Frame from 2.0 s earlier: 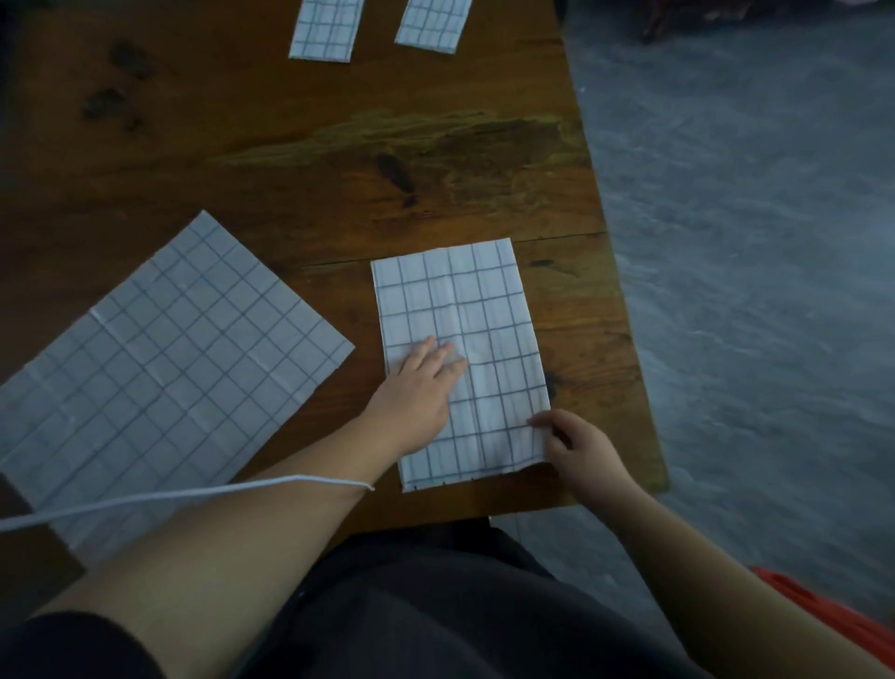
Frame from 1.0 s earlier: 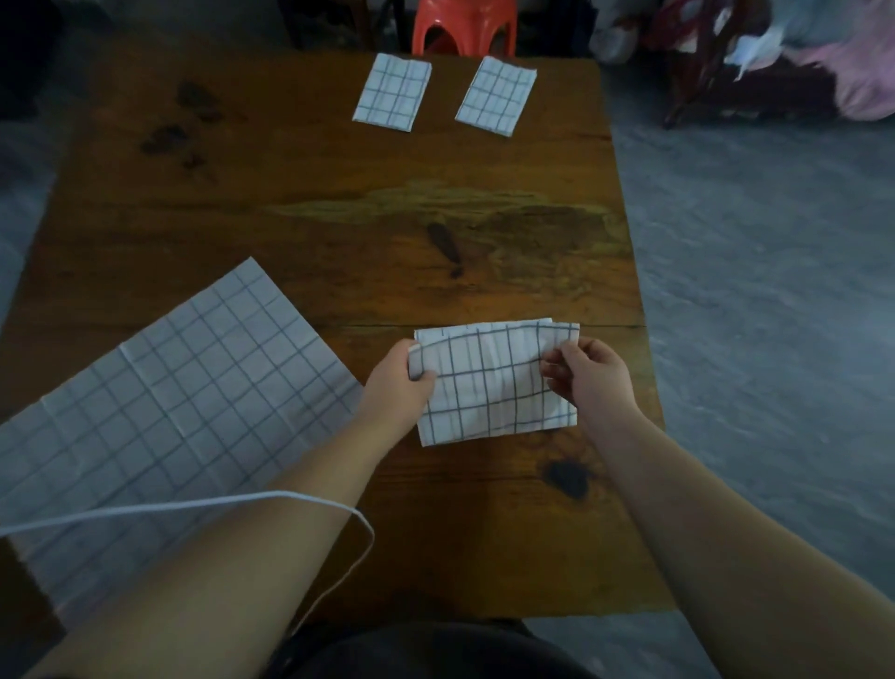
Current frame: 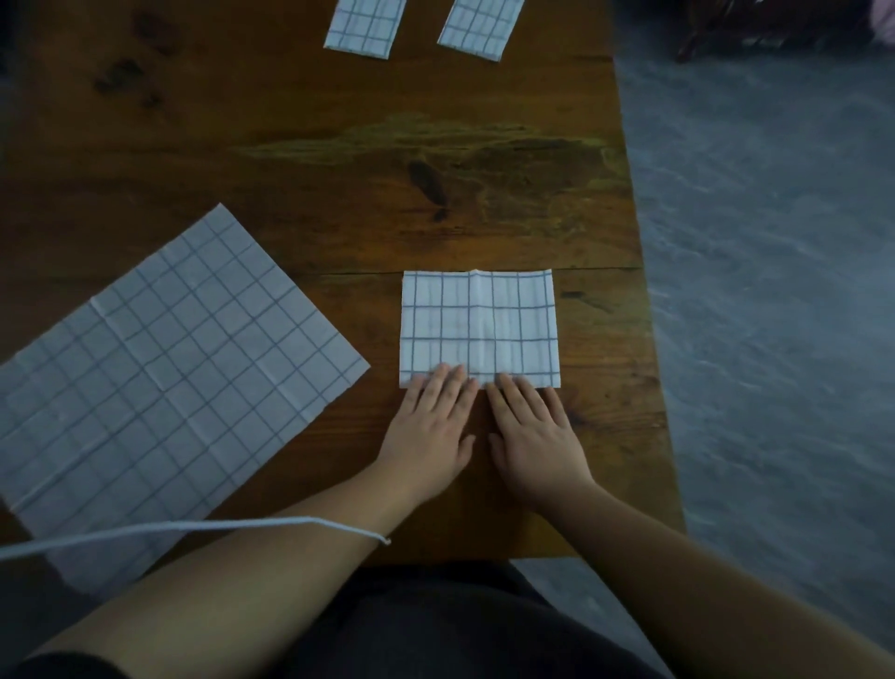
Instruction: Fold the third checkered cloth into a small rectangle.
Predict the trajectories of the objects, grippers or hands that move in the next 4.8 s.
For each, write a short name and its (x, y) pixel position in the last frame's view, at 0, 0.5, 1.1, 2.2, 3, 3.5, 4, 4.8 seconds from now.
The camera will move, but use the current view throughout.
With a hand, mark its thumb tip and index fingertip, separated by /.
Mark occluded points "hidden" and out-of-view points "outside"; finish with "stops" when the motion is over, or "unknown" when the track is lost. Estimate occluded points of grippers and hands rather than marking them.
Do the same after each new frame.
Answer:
white checkered cloth: (480, 329) (475, 339) (474, 340) (475, 351) (477, 348) (520, 353) (462, 406) (478, 420)
left hand: (474, 432)/(470, 376) (461, 435)/(459, 384) (467, 434)/(460, 379) (464, 400)/(473, 390) (469, 407)/(469, 397) (472, 362)/(479, 372) (424, 395)/(425, 390) (414, 377)/(440, 377)
right hand: (491, 429)/(494, 384) (511, 437)/(510, 390) (490, 435)/(493, 386) (513, 417)/(512, 413) (520, 415)/(520, 415) (585, 342)/(586, 332) (506, 399)/(497, 399) (555, 392)/(529, 392)

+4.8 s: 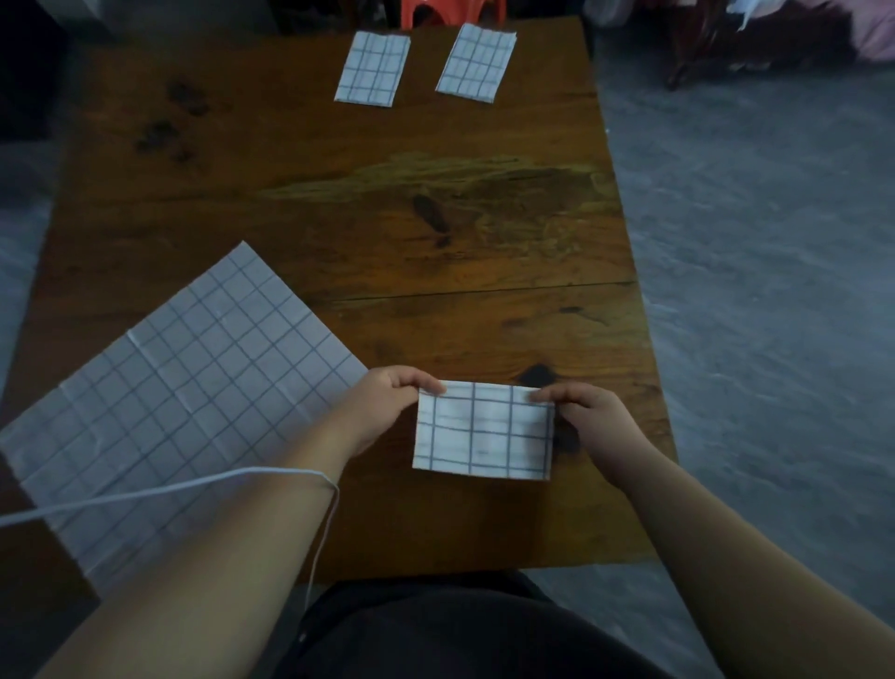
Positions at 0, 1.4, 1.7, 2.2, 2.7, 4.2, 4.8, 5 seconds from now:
white checkered cloth: (484, 430) (487, 405) (486, 407) (489, 413) (498, 448) outside outside outside
left hand: (422, 391)/(446, 390) (482, 416)/(480, 367) (447, 420)/(445, 368) (438, 409)/(439, 366) (452, 432)/(428, 410) outside outside outside
right hand: (557, 401)/(531, 402) (488, 408)/(493, 365) (533, 413)/(541, 373) (520, 388)/(509, 373) (530, 456)/(544, 462) outside outside outside

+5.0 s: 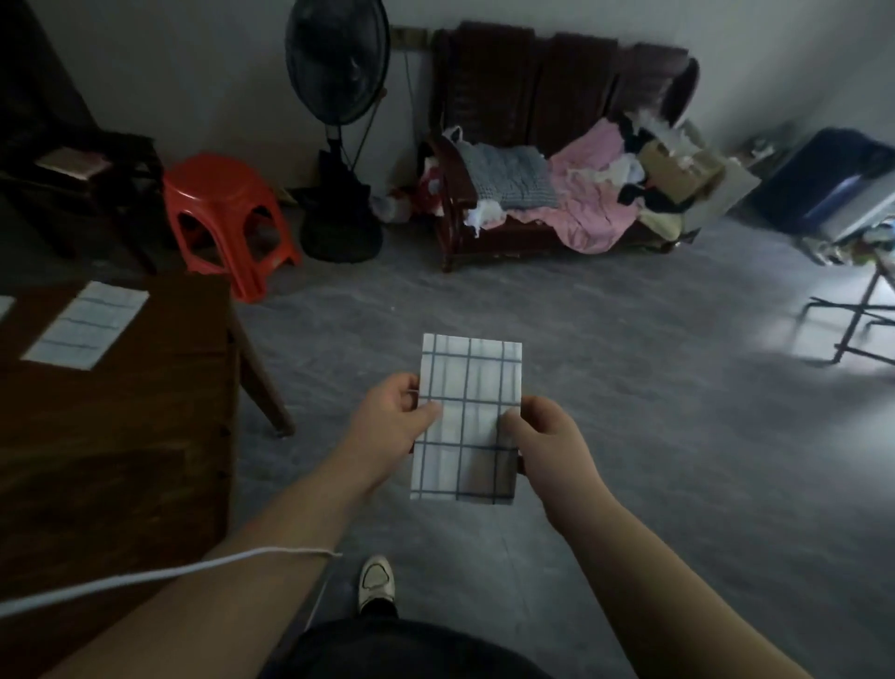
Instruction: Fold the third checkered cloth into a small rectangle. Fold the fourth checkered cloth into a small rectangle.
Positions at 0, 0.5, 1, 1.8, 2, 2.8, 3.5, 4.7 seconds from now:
white checkered cloth: (467, 417) (361, 246) (312, 120) (38, 106) outside outside outside outside
left hand: (439, 399)/(440, 388) (345, 232)/(338, 223) (295, 105)/(291, 105) (19, 107)/(12, 100) outside outside outside outside
right hand: (505, 409)/(496, 404) (384, 230)/(380, 225) (326, 101)/(324, 103) (44, 83)/(45, 85) outside outside outside outside

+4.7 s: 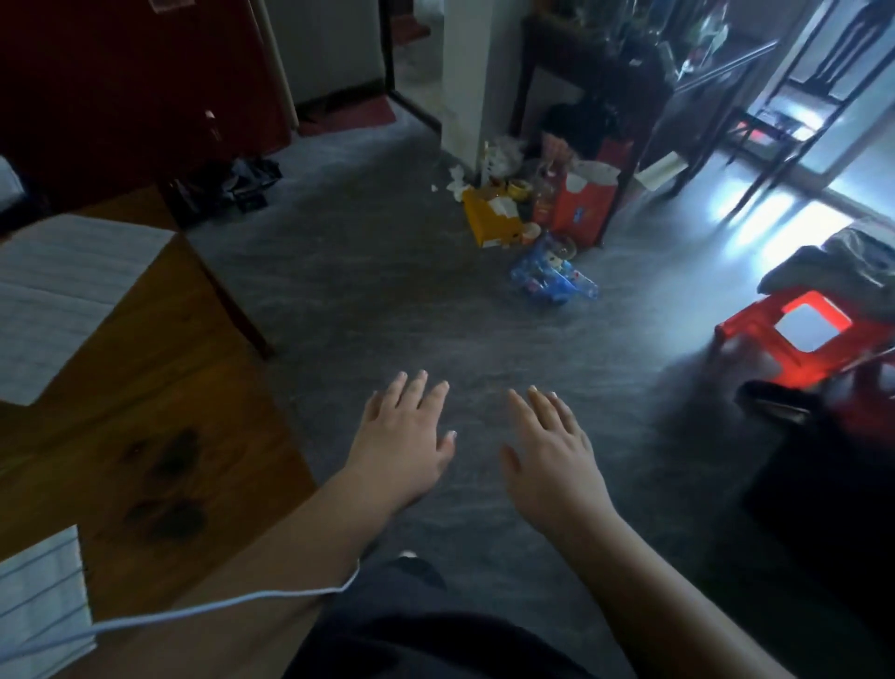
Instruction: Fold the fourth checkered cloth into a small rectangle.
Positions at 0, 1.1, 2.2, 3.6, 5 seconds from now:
white checkered cloth: (59, 294) (59, 294) (59, 294) (54, 296) outside
left hand: (455, 422)/(442, 368) (287, 179)/(257, 164) (69, 88)/(35, 95) (20, 223)/(21, 248) outside
right hand: (500, 440)/(514, 384) (312, 155)/(302, 137) (70, 69)/(45, 65) outside outside

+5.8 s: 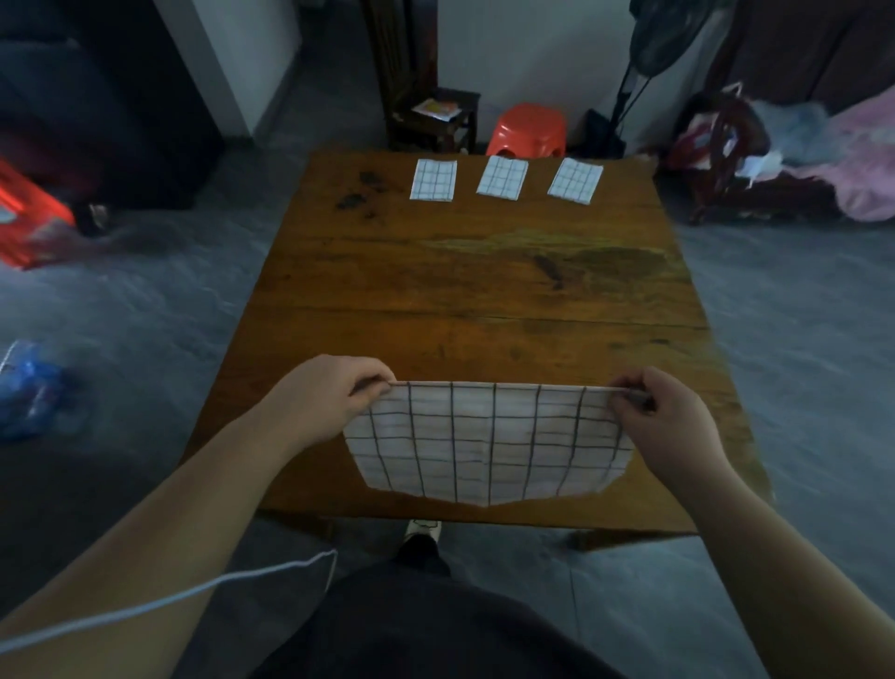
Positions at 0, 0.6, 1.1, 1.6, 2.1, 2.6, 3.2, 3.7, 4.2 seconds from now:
white checkered cloth: (489, 440) (460, 400) (462, 394) (467, 397) (464, 403) (463, 404) (468, 407) (483, 396) (519, 317)
left hand: (387, 384)/(400, 384) (400, 353)/(402, 347) (461, 389)/(459, 357) (425, 384)/(419, 346) (404, 436)/(407, 404) (442, 434)/(448, 405) (454, 444)/(461, 409) (458, 409)/(466, 388) (507, 304)/(515, 299)
right hand: (611, 393)/(607, 385) (542, 367)/(549, 356) (468, 387)/(475, 361) (516, 383)/(529, 353) (532, 431)/(533, 398) (509, 403)/(501, 377) (505, 384)/(501, 377) (518, 368)/(514, 375) (534, 319)/(514, 309)

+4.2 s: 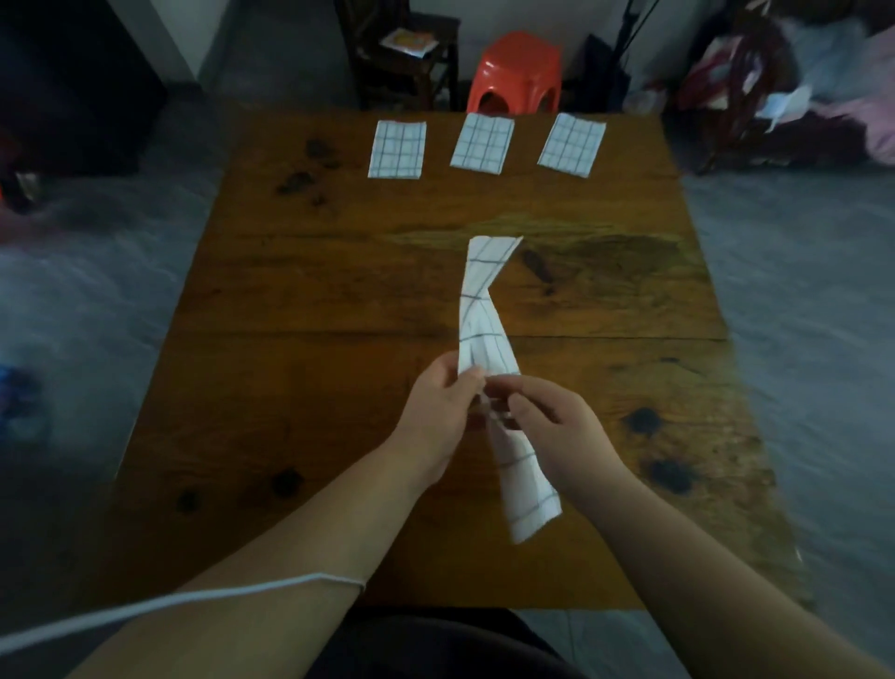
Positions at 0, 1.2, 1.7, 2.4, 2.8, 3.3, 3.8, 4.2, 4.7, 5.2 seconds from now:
white checkered cloth: (492, 385) (453, 429) (425, 386) (423, 357) (422, 366) (415, 372) (426, 380) stops
left hand: (478, 360)/(488, 351) (434, 554)/(436, 549) (372, 428)/(374, 426) (366, 372)/(343, 331) (360, 397)/(346, 347) (367, 410)/(365, 371) (389, 466)/(384, 418) (423, 466)/(417, 417) (408, 465)/(402, 415) (381, 457)/(384, 417)
right hand: (512, 391)/(486, 375) (502, 521)/(487, 509) (484, 447)/(479, 421) (472, 331)/(495, 314) (485, 403)/(511, 360) (466, 400)/(475, 361) (460, 466)/(467, 422) (428, 463)/(433, 418) (448, 459)/(456, 415) (478, 458)/(474, 422)

